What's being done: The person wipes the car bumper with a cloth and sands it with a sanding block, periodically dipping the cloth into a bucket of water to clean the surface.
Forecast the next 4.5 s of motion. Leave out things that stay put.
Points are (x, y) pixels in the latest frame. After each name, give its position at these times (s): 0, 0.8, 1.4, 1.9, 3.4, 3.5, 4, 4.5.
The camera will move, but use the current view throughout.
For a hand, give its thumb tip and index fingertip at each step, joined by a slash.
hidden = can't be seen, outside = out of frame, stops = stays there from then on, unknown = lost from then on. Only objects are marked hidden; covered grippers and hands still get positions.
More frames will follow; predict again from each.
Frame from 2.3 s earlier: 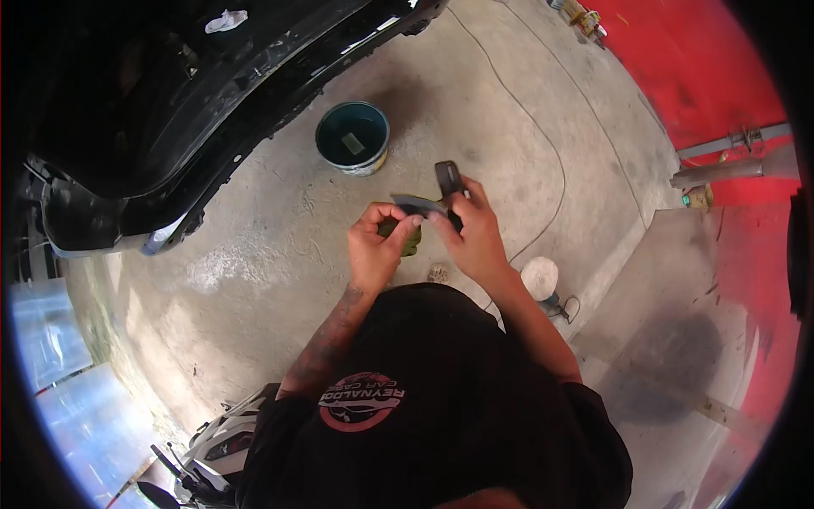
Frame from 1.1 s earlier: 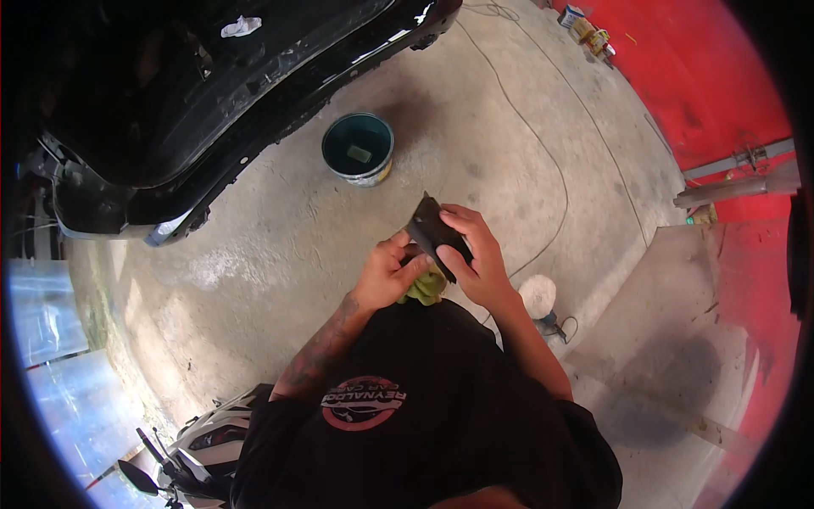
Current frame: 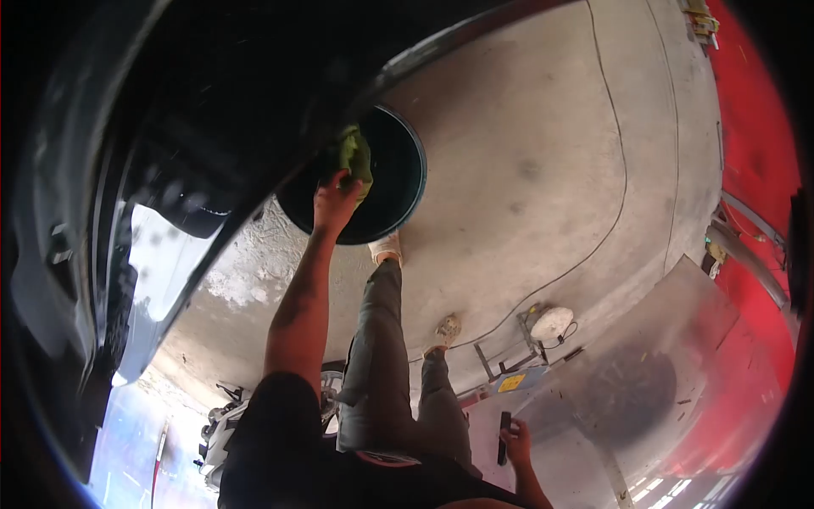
green cloth: (355, 158) (346, 206) (577, 221) hidden hidden hidden hidden hidden
black sanding block with sandpaper: (504, 438) (529, 382) (565, 188) (631, 252) outside outside outside outside
left hand: (358, 186)/(343, 167) (344, 202)/(346, 188) (605, 232)/(577, 162) unknown
right hand: (500, 432)/(511, 421) (532, 378)/(543, 357) (570, 191)/(575, 165) (640, 227)/(628, 209) outside unknown

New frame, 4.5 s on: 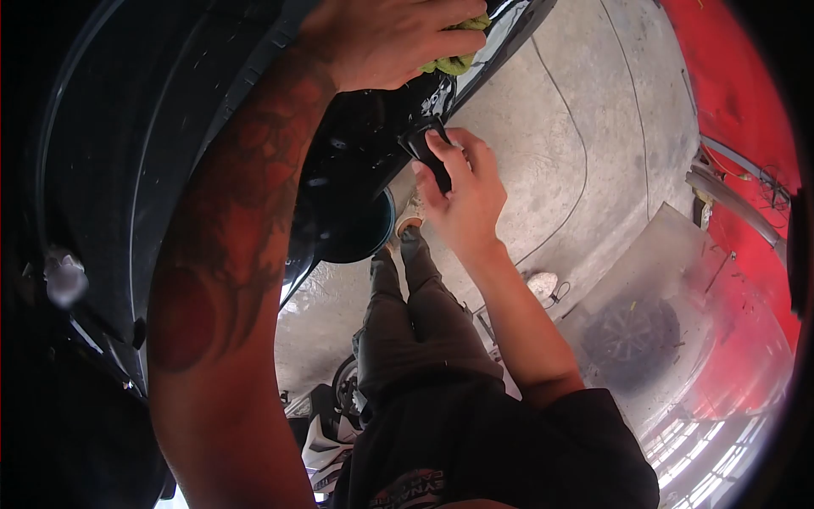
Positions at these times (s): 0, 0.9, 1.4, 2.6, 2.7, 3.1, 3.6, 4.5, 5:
black sanding block with sandpaper: (434, 154) (431, 106) (426, 118) (404, 156) (431, 135) (438, 135) (421, 155) (432, 122) (428, 101)
right hand: (421, 162)/(430, 131) (435, 128)/(431, 93) (421, 137)/(428, 107) (393, 139)/(430, 120) (412, 123)/(448, 109) (419, 125)/(457, 109) (406, 157)/(431, 134) (429, 137)/(431, 104) (429, 126)/(433, 91)

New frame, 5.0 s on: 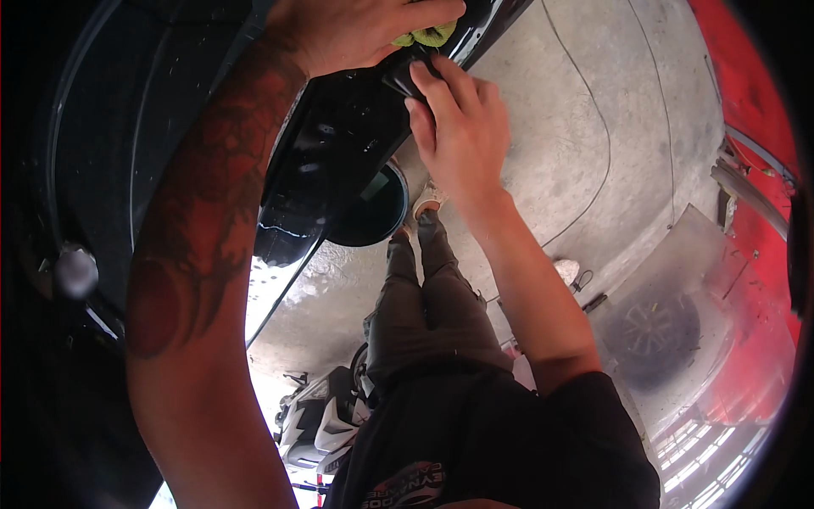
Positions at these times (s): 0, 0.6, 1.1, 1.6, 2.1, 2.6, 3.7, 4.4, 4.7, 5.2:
black sanding block with sandpaper: (413, 81) (437, 111) (427, 87) (416, 101) (393, 138) (414, 115) (419, 92) (418, 121) stops
right hand: (417, 107)/(415, 71) (443, 134)/(435, 102) (437, 111)/(426, 79) (410, 119)/(422, 86) (378, 140)/(401, 113) (395, 113)/(427, 87) (427, 114)/(419, 81) (420, 137)/(419, 104) (414, 143)/(420, 108) (412, 134)/(424, 104)

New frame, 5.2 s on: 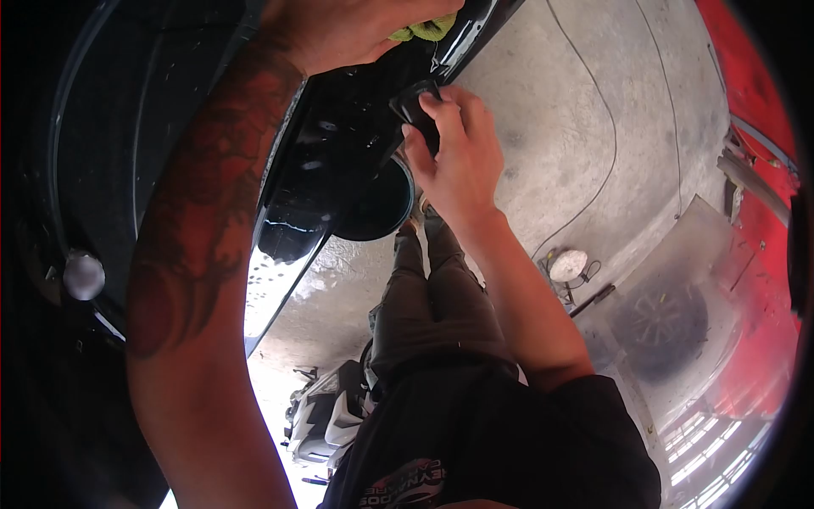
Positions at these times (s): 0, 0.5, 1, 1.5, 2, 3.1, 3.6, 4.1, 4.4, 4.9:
black sanding block with sandpaper: (420, 117) (407, 121) (373, 146) (396, 137) (396, 122) (397, 132) (397, 137) (422, 88) (417, 103) (409, 79)
right hand: (412, 128)/(422, 98) (387, 106)/(429, 89) (362, 126)/(408, 104) (384, 116)/(428, 98) (380, 94)/(429, 79) (379, 116)/(424, 95) (388, 121)/(426, 98) (408, 98)/(432, 71) (415, 116)/(418, 81) (411, 100)/(408, 67)

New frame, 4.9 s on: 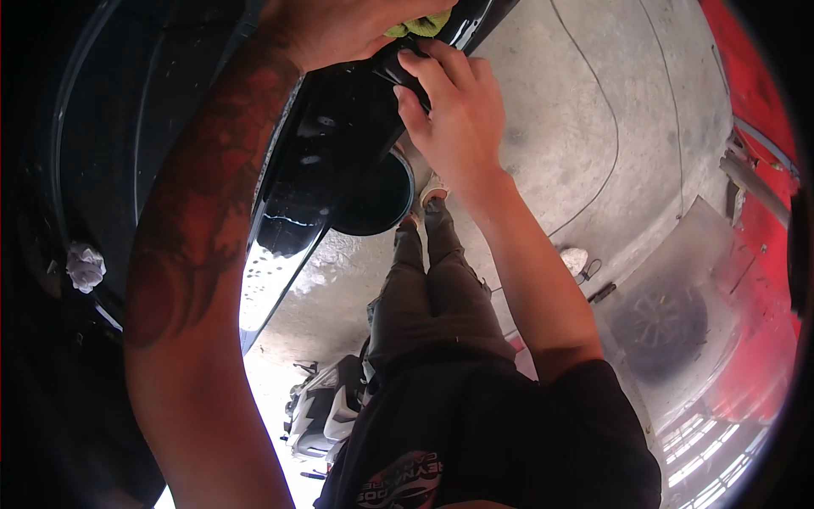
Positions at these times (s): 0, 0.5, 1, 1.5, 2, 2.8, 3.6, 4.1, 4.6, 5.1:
green cloth: (421, 23) (421, 25) (420, 24) (421, 23) (421, 24) (424, 22) (406, 348) (428, 360) (427, 359) (415, 369)
black sanding block with sandpaper: (407, 75) (428, 95) (406, 128) (407, 113) (393, 122) (433, 105) (422, 68) (431, 81) (428, 112) (402, 85)
left hand: (409, 11)/outside (403, 15)/(445, 0) (398, 17)/(443, 1) (398, 16)/(443, 0) (396, 19)/(443, 0) (402, 17)/outside (416, 355)/(401, 338) (438, 365)/(422, 353) (435, 364)/(420, 352) (424, 372)/(409, 361)
right hand: (409, 96)/(406, 63) (425, 110)/(425, 77) (397, 132)/(417, 104) (386, 98)/(429, 76) (380, 102)/(421, 83) (432, 121)/(433, 92) (434, 85)/(398, 66) (444, 92)/(412, 70) (424, 126)/(419, 92) (402, 99)/(393, 67)

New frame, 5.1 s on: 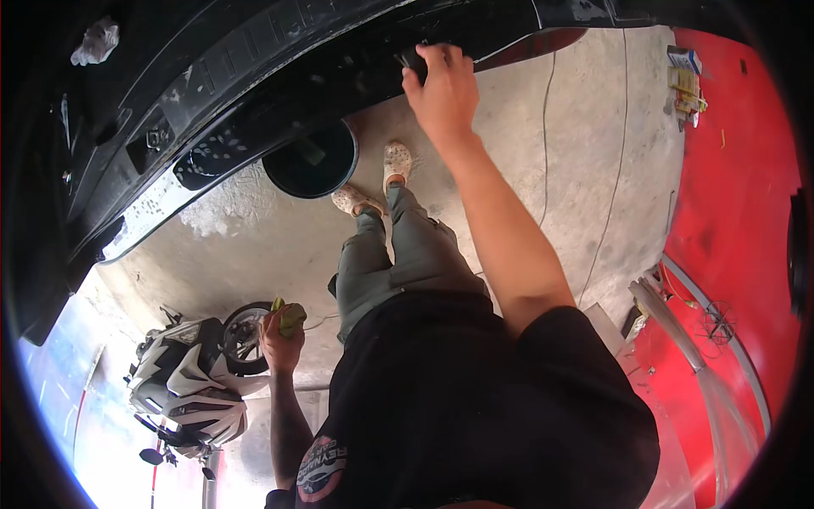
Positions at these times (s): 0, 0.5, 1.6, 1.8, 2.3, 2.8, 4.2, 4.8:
green cloth: (289, 318) (283, 324) (292, 327) (291, 326) (293, 325) (288, 328) (291, 318) (305, 308)
black sanding block with sandpaper: (416, 65) (421, 74) (431, 64) (431, 86) (416, 74) (411, 66) (426, 77) (429, 89)
left hand: (295, 326)/(287, 307) (289, 332)/(280, 316) (299, 333)/(290, 318) (298, 333)/(288, 318) (299, 333)/(289, 317) (293, 336)/(283, 321) (301, 324)/(287, 312) (307, 307)/(299, 295)
right hand: (409, 73)/(420, 51) (418, 85)/(422, 62) (425, 70)/(428, 47) (427, 96)/(429, 74) (411, 84)/(413, 60) (409, 79)/(411, 56) (424, 88)/(425, 63) (426, 97)/(427, 73)

